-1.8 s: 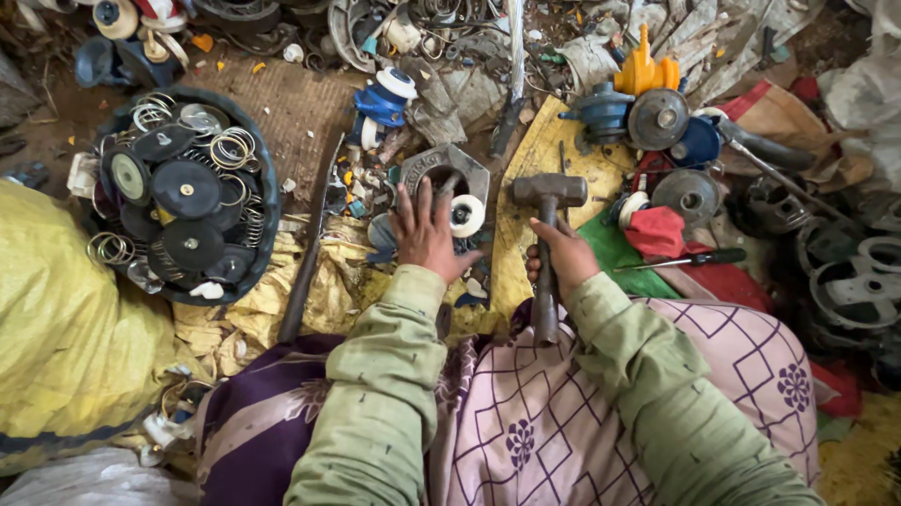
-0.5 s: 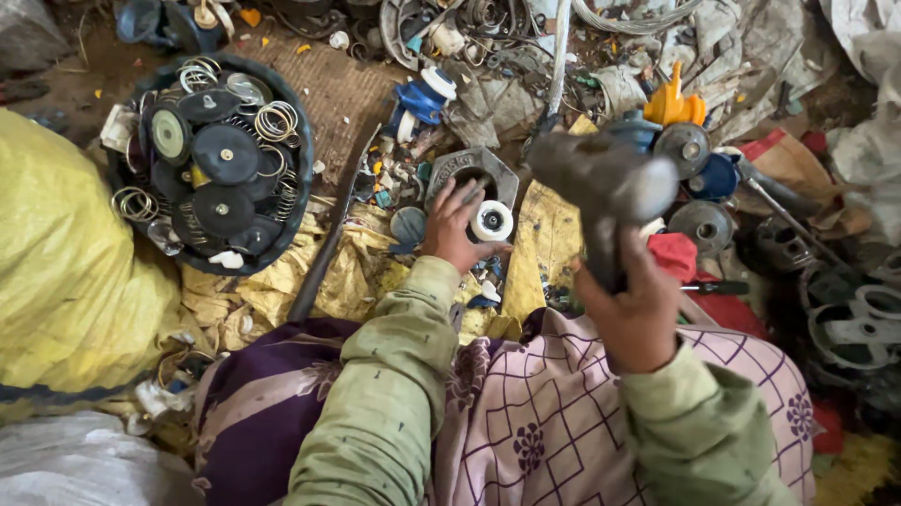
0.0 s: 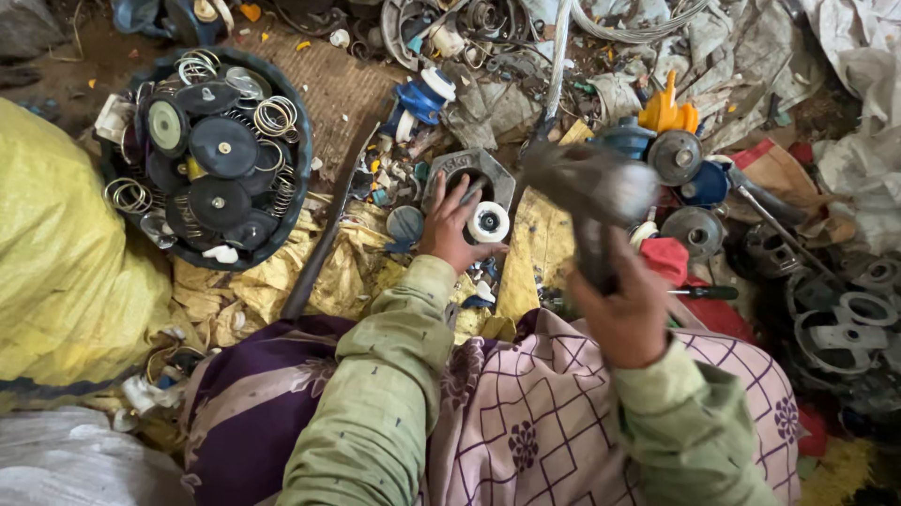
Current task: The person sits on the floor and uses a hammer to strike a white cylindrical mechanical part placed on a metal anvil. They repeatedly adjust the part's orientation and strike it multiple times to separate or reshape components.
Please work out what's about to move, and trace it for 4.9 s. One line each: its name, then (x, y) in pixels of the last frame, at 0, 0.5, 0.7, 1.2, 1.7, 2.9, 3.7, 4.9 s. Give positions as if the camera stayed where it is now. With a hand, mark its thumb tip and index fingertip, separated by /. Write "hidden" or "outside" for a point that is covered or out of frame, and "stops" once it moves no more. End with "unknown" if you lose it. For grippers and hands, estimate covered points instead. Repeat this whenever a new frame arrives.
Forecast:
metal hammer: (591, 194) (535, 210) (644, 209) (573, 206) (504, 217) (579, 234) (813, 258) (568, 226)
white cylindrical mechanical part: (487, 222) (488, 225) (488, 224) (487, 224) (480, 230) (484, 227) (489, 250) (491, 222)
left hand: (506, 250)/(481, 186) (503, 254)/(480, 188) (504, 252)/(477, 188) (502, 252)/(478, 185) (501, 253)/(461, 175) (495, 269)/(456, 175) (490, 256)/(496, 210) (487, 251)/(481, 208)
right hand: (572, 271)/(601, 241) (543, 280)/(560, 228) (592, 274)/(622, 254) (563, 278)/(591, 238) (522, 280)/(528, 227) (557, 283)/(574, 243) (686, 286)/(731, 267) (553, 254)/(554, 237)

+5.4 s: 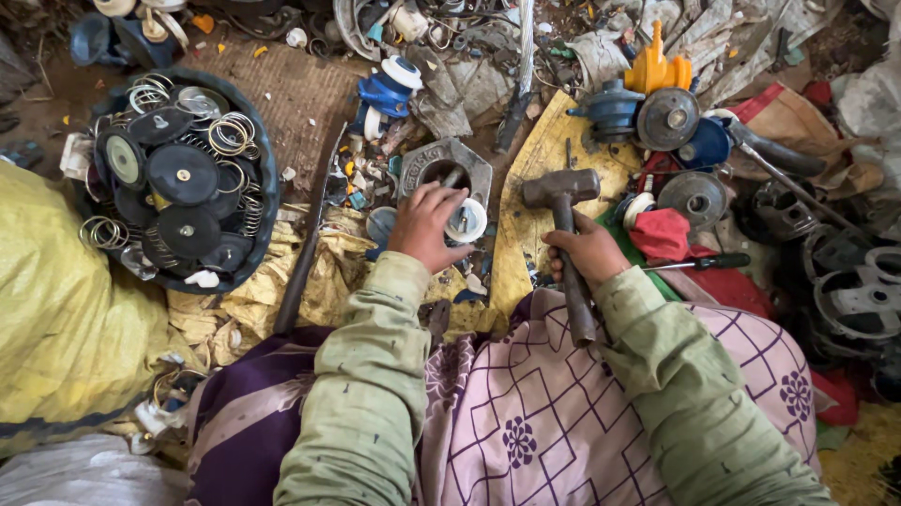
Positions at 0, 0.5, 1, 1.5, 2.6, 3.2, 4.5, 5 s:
metal hammer: (562, 205) (562, 205) (562, 206) (561, 208) (664, 180) (641, 232) (553, 241) (548, 240)
white cylindrical mechanical part: (465, 219) (466, 212) (463, 212) (464, 210) (440, 223) (440, 223) (440, 223) (429, 201)
left hand: (468, 248)/(463, 194) (479, 239)/(456, 181) (481, 235)/(459, 182) (483, 239)/(456, 175) (242, 226)/(309, 207) (244, 222)/(311, 211) (311, 196)/(344, 203) (314, 191)/(340, 195)
right hand: (546, 237)/(548, 221) (546, 237)/(548, 220) (546, 238)/(549, 220) (546, 230)/(549, 224) (570, 222)/(582, 214) (609, 263)/(615, 248) (553, 256)/(587, 239) (478, 216)/(443, 177)

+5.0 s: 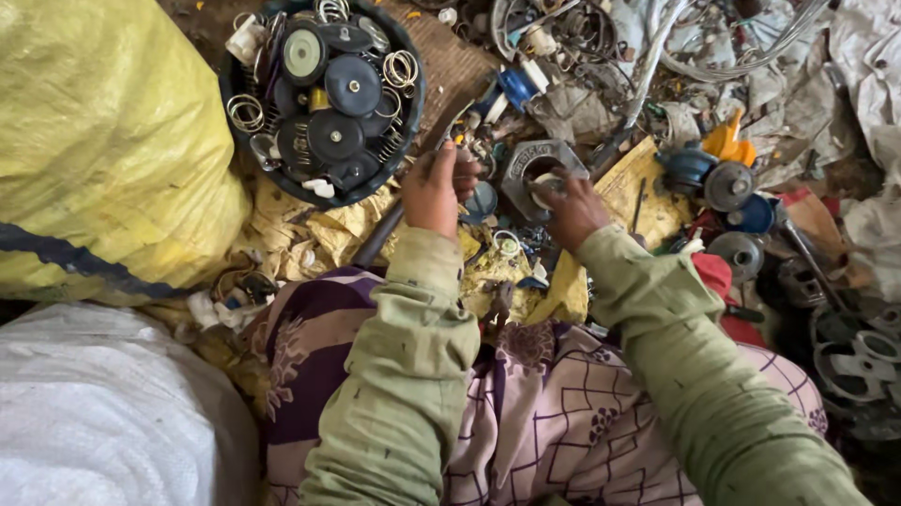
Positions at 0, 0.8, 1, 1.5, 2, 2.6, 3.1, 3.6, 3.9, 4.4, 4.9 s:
metal hammer: (628, 252) (641, 236) stops
white cylindrical mechanical part: (546, 186) (608, 193) (595, 204) (581, 209) (573, 221) (557, 222) (560, 227) (565, 220) (564, 228) (559, 231) (568, 231)
left hand: (449, 145)/(464, 158) (493, 172)/(505, 186) (498, 176)/(508, 190) (504, 180)/(510, 194) (546, 221)/(553, 214) (548, 238)/(538, 213) (549, 245)/(539, 219) (534, 219)/(536, 226) (539, 240)/(540, 216) (550, 252)/(545, 213) (548, 251)/(557, 216)
right hand: (551, 220)/(534, 178) (584, 216)/(609, 181) (578, 216)/(598, 183) (564, 234)/(582, 200) (553, 263)/(586, 218) (564, 240)/(556, 225) (564, 238)/(562, 229) (562, 247)/(564, 225) (580, 228)/(568, 217) (563, 240)/(556, 226) (560, 240)/(558, 234)

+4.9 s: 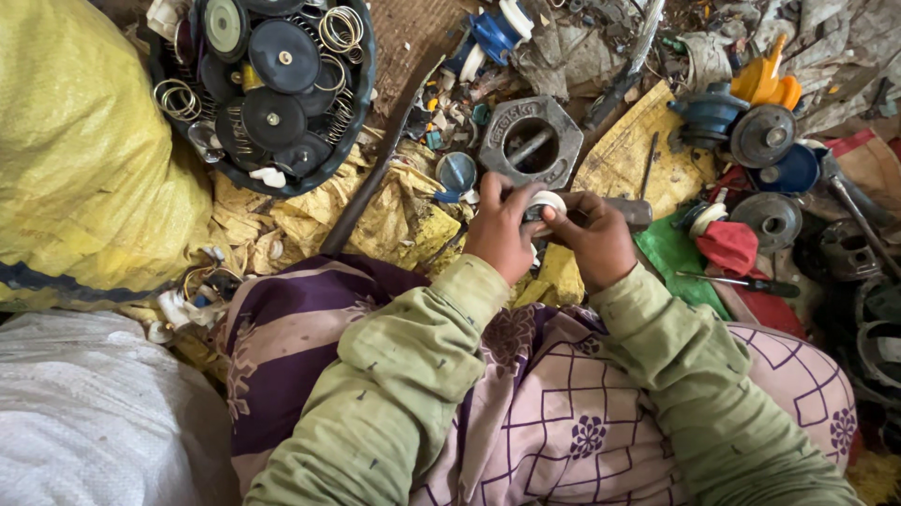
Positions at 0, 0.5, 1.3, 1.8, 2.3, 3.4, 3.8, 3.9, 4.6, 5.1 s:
white cylindrical mechanical part: (543, 209) (514, 192) (492, 156) (491, 198) (527, 232) (513, 211) (519, 215) (517, 210) (505, 229) (524, 216)
small white and blue plastic fragment: (525, 256) (525, 256) (525, 256) (555, 227) (550, 222) (564, 212) stops
left hand: (536, 226)/(544, 186) (516, 195)/(506, 168) (483, 154)/(484, 141) (533, 193)/(508, 188) (553, 247)/(545, 204) (552, 212)/(548, 199) (556, 229)/(552, 195) (554, 219)/(549, 194) (537, 188)/(534, 180) (558, 229)/(556, 184)
right hand: (550, 212)/(551, 204) (548, 207)/(544, 193) (541, 239)/(546, 234) (560, 224)/(564, 221) (563, 216)/(566, 215) (574, 202)/(572, 205) (578, 197)/(578, 205) (581, 195)/(580, 202) (589, 186)/(589, 198) (594, 184)/(591, 195)

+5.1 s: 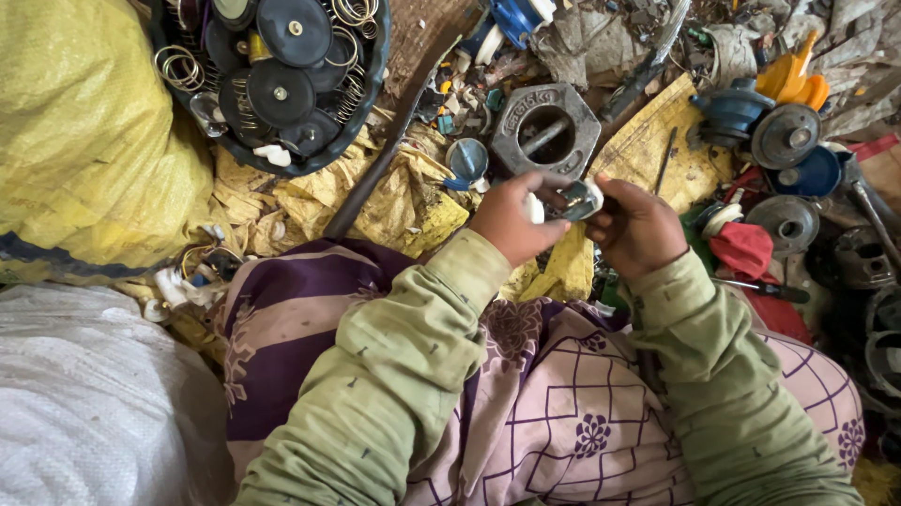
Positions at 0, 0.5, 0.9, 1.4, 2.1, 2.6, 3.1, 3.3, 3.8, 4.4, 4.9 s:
white cylindrical mechanical part: (535, 208) (538, 211) (541, 212) (531, 205) (522, 197) (523, 195) (538, 203) (528, 204) (512, 223) (481, 217) (505, 305)
left hand: (569, 223)/(569, 177) (564, 217)/(564, 177) (561, 220)/(568, 171) (559, 210)/(562, 177) (569, 210)/(559, 172) (569, 208)/(557, 160) (562, 212)/(556, 179) (562, 223)/(549, 191) (546, 249)/(542, 220) (495, 194)/(491, 194) (519, 295)/(521, 269)
right hand: (609, 178)/(606, 190) (603, 179)/(600, 192) (605, 178)/(598, 192) (604, 179)/(598, 190) (599, 178)/(594, 193) (601, 181)/(599, 188) (595, 181)/(594, 188) (584, 192)/(589, 195) (620, 270)/(627, 257) (719, 420)/(728, 405) (677, 430)/(680, 410)

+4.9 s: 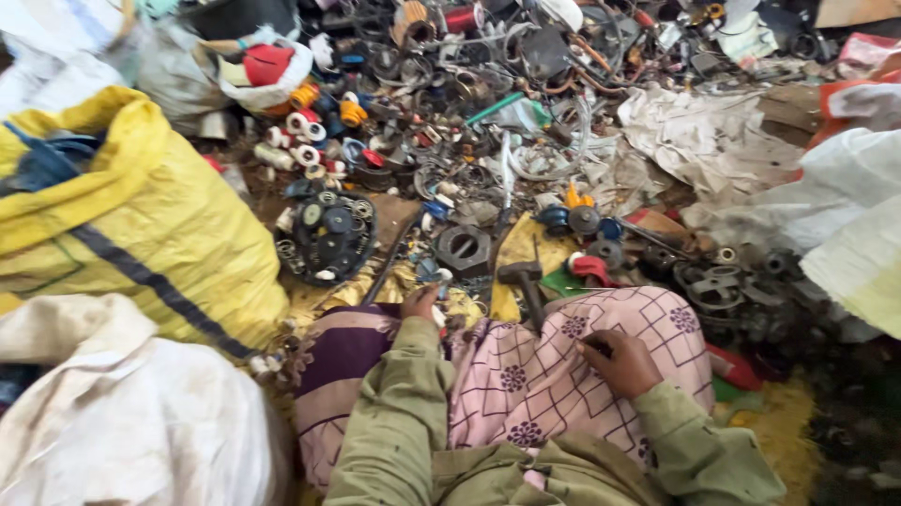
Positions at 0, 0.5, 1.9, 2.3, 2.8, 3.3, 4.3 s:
metal hammer: (525, 282) (525, 282) (518, 289) (520, 290) (522, 302) stops
white cylindrical mechanical part: (441, 281) (446, 273) (451, 272) (457, 244) (467, 262) (480, 290) (480, 286)
left hand: (441, 267)/(443, 263) (452, 269)/(456, 264) (447, 271)/(450, 260) (459, 257)/(463, 234) (470, 272)/(463, 239) (479, 297)/(481, 287) (479, 296)/(482, 266)
right hand: (582, 349)/(585, 344) (566, 351)/(566, 347) (518, 263)/(519, 264) (514, 268)/(514, 269) (517, 288)/(526, 289) (511, 295)/(518, 300) (506, 295)/(519, 300)

